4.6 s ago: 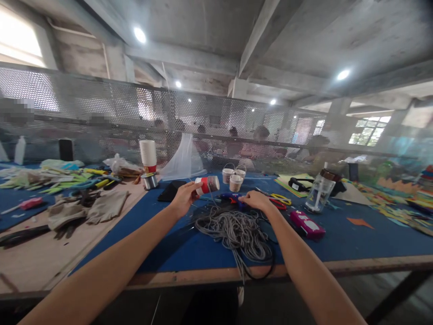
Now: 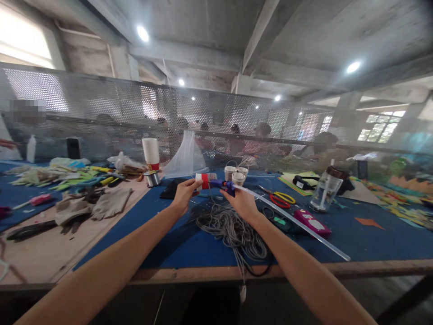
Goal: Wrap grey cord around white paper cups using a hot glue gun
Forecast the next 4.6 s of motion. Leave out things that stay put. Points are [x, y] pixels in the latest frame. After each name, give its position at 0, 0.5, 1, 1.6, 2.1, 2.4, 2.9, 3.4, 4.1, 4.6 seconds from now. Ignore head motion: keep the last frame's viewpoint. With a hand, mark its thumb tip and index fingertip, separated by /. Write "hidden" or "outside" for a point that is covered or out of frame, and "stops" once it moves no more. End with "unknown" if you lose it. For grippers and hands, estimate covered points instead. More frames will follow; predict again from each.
blue hot glue gun: [226, 186] [226, 185] [227, 185] [228, 184] [229, 183] [230, 183] [229, 184] [227, 185] [234, 178] [235, 184]
right hand: [222, 191]/[227, 185] [223, 191]/[228, 185] [224, 190]/[229, 186] [224, 188]/[229, 185] [225, 188]/[231, 185] [225, 187]/[231, 185] [225, 188]/[230, 185] [224, 190]/[228, 187] [229, 184]/[229, 187] [233, 186]/[238, 197]

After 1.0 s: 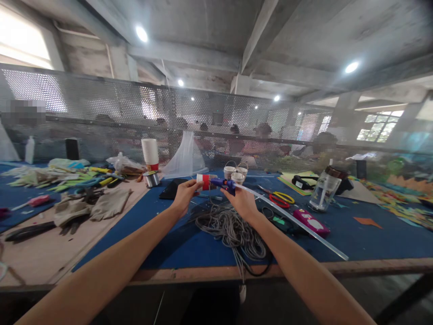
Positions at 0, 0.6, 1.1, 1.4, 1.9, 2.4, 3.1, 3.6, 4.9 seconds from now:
blue hot glue gun: [227, 185] [228, 184] [229, 183] [229, 183] [228, 184] [226, 185] [233, 178] [234, 184] [239, 195]
right hand: [223, 190]/[228, 186] [224, 188]/[229, 186] [224, 188]/[230, 185] [225, 187]/[230, 185] [224, 188]/[229, 185] [223, 190]/[228, 187] [228, 184]/[228, 187] [233, 186]/[238, 197] [209, 197]/[210, 194]

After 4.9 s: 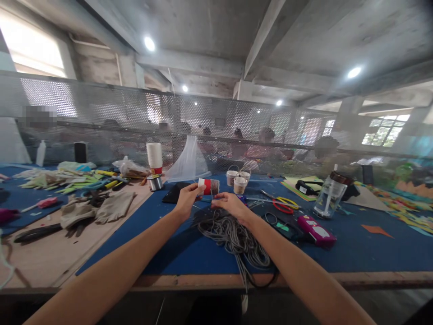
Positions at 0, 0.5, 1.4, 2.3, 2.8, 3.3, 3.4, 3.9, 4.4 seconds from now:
red and white paper cup wrapped with cord: [209, 187] [215, 191] [218, 194] stops
left hand: [206, 185]/[207, 186] [214, 191]/[214, 192] [216, 195]/[217, 196] stops
right hand: [212, 201]/[213, 198] [224, 190]/[223, 192] [225, 188]/[225, 190] stops

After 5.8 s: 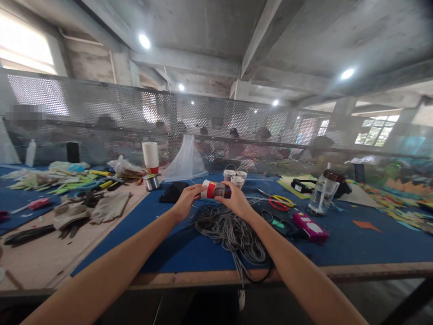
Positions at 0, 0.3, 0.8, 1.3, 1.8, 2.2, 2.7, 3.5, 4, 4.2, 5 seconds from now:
red and white paper cup wrapped with cord: [213, 190] [211, 191] [209, 188] [208, 189] [201, 187] [204, 186] [205, 186] stops
blue hot glue gun: hidden hidden [237, 199] [236, 196] [236, 177] [236, 176] [233, 182] [230, 186] stops
left hand: [208, 187]/[210, 189] [209, 188]/[211, 189] [207, 187]/[208, 187] [204, 184]/[204, 187] [197, 182]/[197, 183] [201, 184]/[202, 184] [204, 185]/[204, 183] [206, 186]/[207, 183] stops
right hand: [216, 197]/[221, 184] [215, 200]/[219, 183] [242, 199]/[248, 203] [238, 198]/[243, 203] [241, 185]/[239, 185] [237, 186]/[236, 187] [229, 190]/[227, 190] [226, 192]/[230, 191] stops

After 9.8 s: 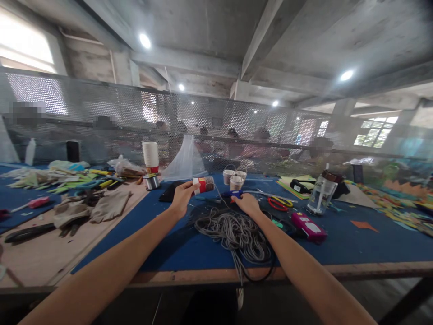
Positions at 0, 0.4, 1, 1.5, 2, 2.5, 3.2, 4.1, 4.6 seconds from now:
red and white paper cup wrapped with cord: [204, 185] [205, 186] [210, 190] [215, 196] [216, 197] [217, 196] [218, 197] [219, 198] [214, 191]
left hand: [202, 183]/[202, 182] [204, 184]/[204, 184] [209, 188]/[209, 188] [214, 193]/[215, 193] [213, 195]/[216, 194] [214, 195]/[217, 195] [216, 196]/[217, 196] [216, 198]/[218, 197] [210, 191]/[213, 190]
right hand: [233, 196]/[239, 202] [233, 190]/[235, 192] [224, 188]/[223, 190] [224, 185]/[224, 187] [225, 184]/[225, 187] [226, 185]/[226, 187] [225, 186]/[226, 189] [225, 188]/[223, 191] [219, 191]/[220, 187]

